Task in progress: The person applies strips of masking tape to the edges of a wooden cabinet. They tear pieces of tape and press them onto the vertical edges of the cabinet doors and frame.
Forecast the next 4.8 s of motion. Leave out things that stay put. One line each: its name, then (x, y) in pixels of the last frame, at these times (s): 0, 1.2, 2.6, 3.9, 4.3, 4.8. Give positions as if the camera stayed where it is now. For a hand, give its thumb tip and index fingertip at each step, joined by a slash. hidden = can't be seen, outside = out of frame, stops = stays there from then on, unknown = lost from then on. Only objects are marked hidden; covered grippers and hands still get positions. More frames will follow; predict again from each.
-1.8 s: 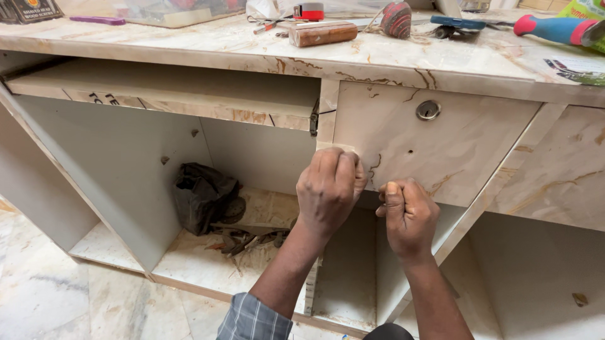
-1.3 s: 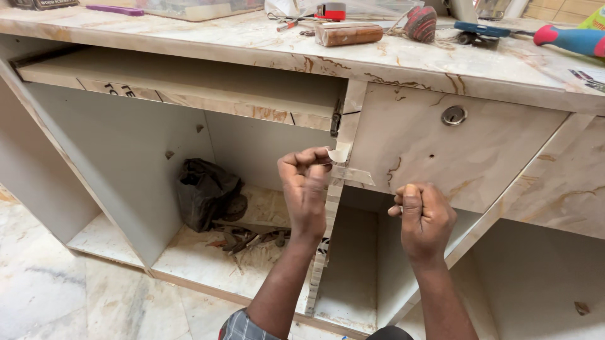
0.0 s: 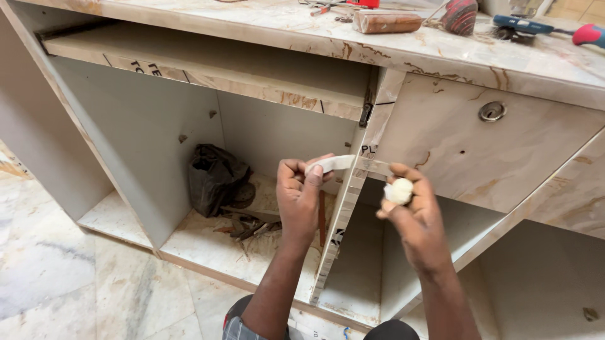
crumpled masking tape ball: (399, 191) (355, 201) (357, 226) hidden hidden hidden
masking tape strip: (332, 164) (335, 179) (355, 209) hidden hidden hidden
left hand: (314, 168)/(309, 170) (351, 209)/(320, 166) (356, 227)/(349, 176) (357, 200)/(355, 194) (376, 198)/(379, 176) (380, 197)/(382, 179)
right hand: (395, 199)/(395, 171) (346, 207)/(369, 198) (357, 241)/(362, 215) (392, 207)/(398, 186) (394, 204)/(395, 184) (390, 205)/(387, 189)

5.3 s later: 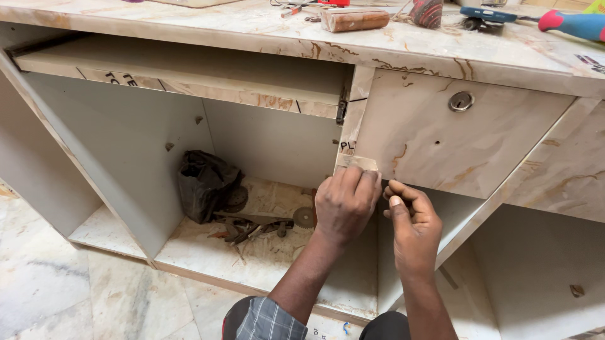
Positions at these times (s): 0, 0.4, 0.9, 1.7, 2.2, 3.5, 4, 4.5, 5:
crumpled masking tape ball: hidden hidden (286, 178) (303, 190) (314, 191) hidden hidden (316, 227) (318, 226)
masking tape strip: (357, 162) (349, 161) (318, 157) (315, 166) (331, 175) (310, 211) (313, 214) (351, 201) (334, 212)
left hand: (378, 174)/(370, 177) (351, 175)/(344, 176) (297, 163)/(299, 165) (299, 169)/(308, 154) (344, 187)/(332, 156) (308, 208)/(313, 201) (314, 215)/(328, 197) (329, 232)/(316, 202) (328, 235)/(306, 186)
right hand: (394, 198)/(392, 183) (391, 200)/(390, 186) (356, 200)/(355, 183) (348, 207)/(345, 189) (346, 197)/(342, 180) (322, 221)/(322, 208) (325, 223)/(322, 215) (352, 205)/(353, 202) (345, 226)/(345, 220)

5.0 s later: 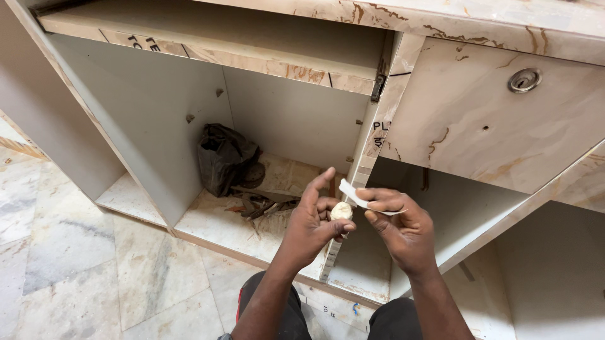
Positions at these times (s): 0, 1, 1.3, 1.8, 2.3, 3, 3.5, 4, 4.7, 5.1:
crumpled masking tape ball: (341, 212) (349, 217) (356, 216) (361, 220) (354, 206) (351, 187) (347, 194) (343, 200) (320, 199) (310, 199)
masking tape strip: (361, 199) (357, 203) (374, 205) hidden hidden hidden hidden hidden hidden hidden
masking tape strip: (367, 162) (367, 162) (367, 162) (367, 162) (367, 162) (367, 162) (367, 162) (366, 161) (340, 165) (262, 183)
left hand: (351, 223)/(331, 170) (341, 208)/(353, 207) (352, 218)/(353, 200) (357, 219)/(358, 198) (358, 208)/(359, 199) (369, 185)/(355, 180) (360, 192)/(360, 203) (352, 201)/(352, 189) (340, 202)/(333, 184) (301, 206)/(305, 190)
right hand: (371, 215)/(372, 209) (346, 234)/(353, 205) (363, 221)/(360, 208) (359, 228)/(359, 203) (376, 202)/(369, 194) (374, 161)/(377, 152) (380, 159)/(377, 158) (379, 164)/(382, 149) (319, 193)/(331, 169) (259, 208)/(263, 186)

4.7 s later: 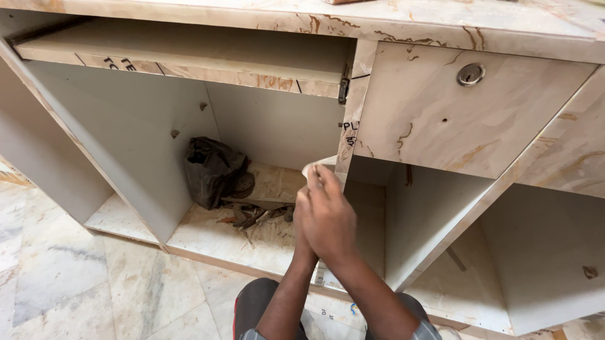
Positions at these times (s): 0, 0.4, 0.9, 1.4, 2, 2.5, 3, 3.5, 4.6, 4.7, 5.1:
crumpled masking tape ball: (308, 201) (300, 202) (285, 220) (300, 223) (318, 234) (311, 239) (321, 248) (305, 244) (300, 226) (300, 224) (307, 230)
masking tape strip: (320, 164) (247, 189) (291, 211) (309, 224) (338, 231) (332, 236) hidden hidden hidden hidden hidden
masking tape strip: (340, 179) (340, 179) (340, 179) (340, 179) (340, 179) (340, 179) (340, 179) (340, 179) (340, 179) (354, 177) (348, 174)
left hand: (328, 202)/(320, 186) (291, 210)/(294, 194) (289, 232)/(283, 199) (287, 223)/(291, 211) (303, 232)/(299, 219) (323, 245)/(316, 225) (312, 239)/(322, 228) (326, 228)/(314, 225) (312, 205)/(314, 208) (312, 208)/(310, 211) (317, 217)/(317, 211)
right hand: (304, 194)/(314, 169) (248, 214)/(250, 193) (318, 213)/(304, 209) (330, 225)/(326, 224) (332, 239)/(342, 233) (328, 246)/(329, 239) (330, 241)/(333, 233) (351, 187)/(350, 182) (358, 175)/(352, 176) (369, 180)/(362, 181) (352, 176)/(349, 174)

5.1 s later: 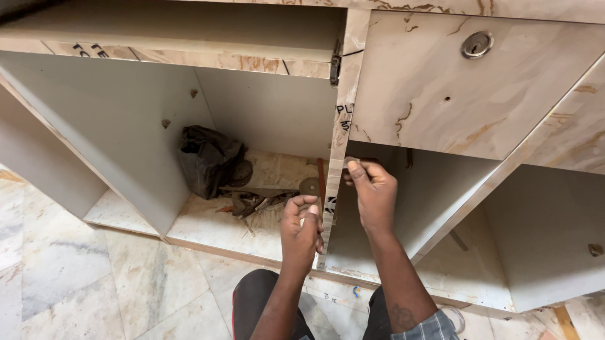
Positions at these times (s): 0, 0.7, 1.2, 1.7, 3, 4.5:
crumpled masking tape ball: (303, 222) hidden hidden (281, 216) (298, 222) hidden
masking tape strip: (343, 163) (322, 160) (313, 156) (286, 194) (316, 215) hidden
left hand: (314, 209)/(314, 201) (307, 215)/(307, 208) (310, 218)/(314, 208) (286, 222)/(279, 206) (282, 217)/(280, 207) (313, 215)/(315, 217)
right hand: (349, 165)/(346, 162) (297, 197)/(324, 156) (275, 195)/(310, 156) (295, 203)/(293, 198) (311, 222)/(313, 216) (344, 178)/(342, 168)

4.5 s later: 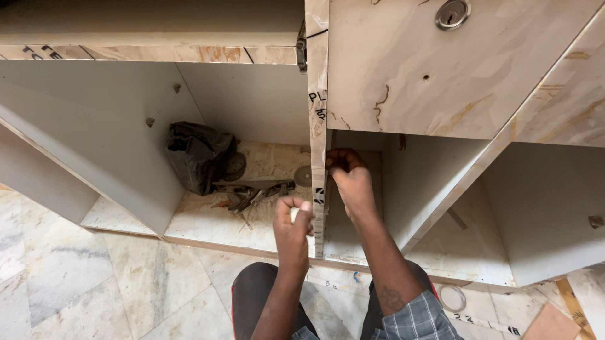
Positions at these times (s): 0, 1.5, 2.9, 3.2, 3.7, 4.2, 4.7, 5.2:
crumpled masking tape ball: hidden (318, 211) hidden (282, 213) (282, 215) (289, 215) (294, 219) (297, 221)
masking tape strip: (319, 170) (322, 180) (281, 217) (282, 220) (299, 216) (304, 217) (309, 218) (314, 222)
left hand: (300, 207)/(303, 209) (329, 213)/(307, 175) (275, 230)/(280, 203) (267, 221)/(283, 204) (281, 224)/(283, 202) (300, 224)/(290, 201) (279, 215)/(284, 202) (285, 217)/(290, 209)
right hand: (331, 167)/(330, 157) (334, 191)/(332, 186) (304, 210)/(300, 217) (303, 212)/(301, 218) (302, 217)/(310, 215) (305, 218)/(314, 218) (307, 221)/(312, 220) (308, 226)/(316, 221)

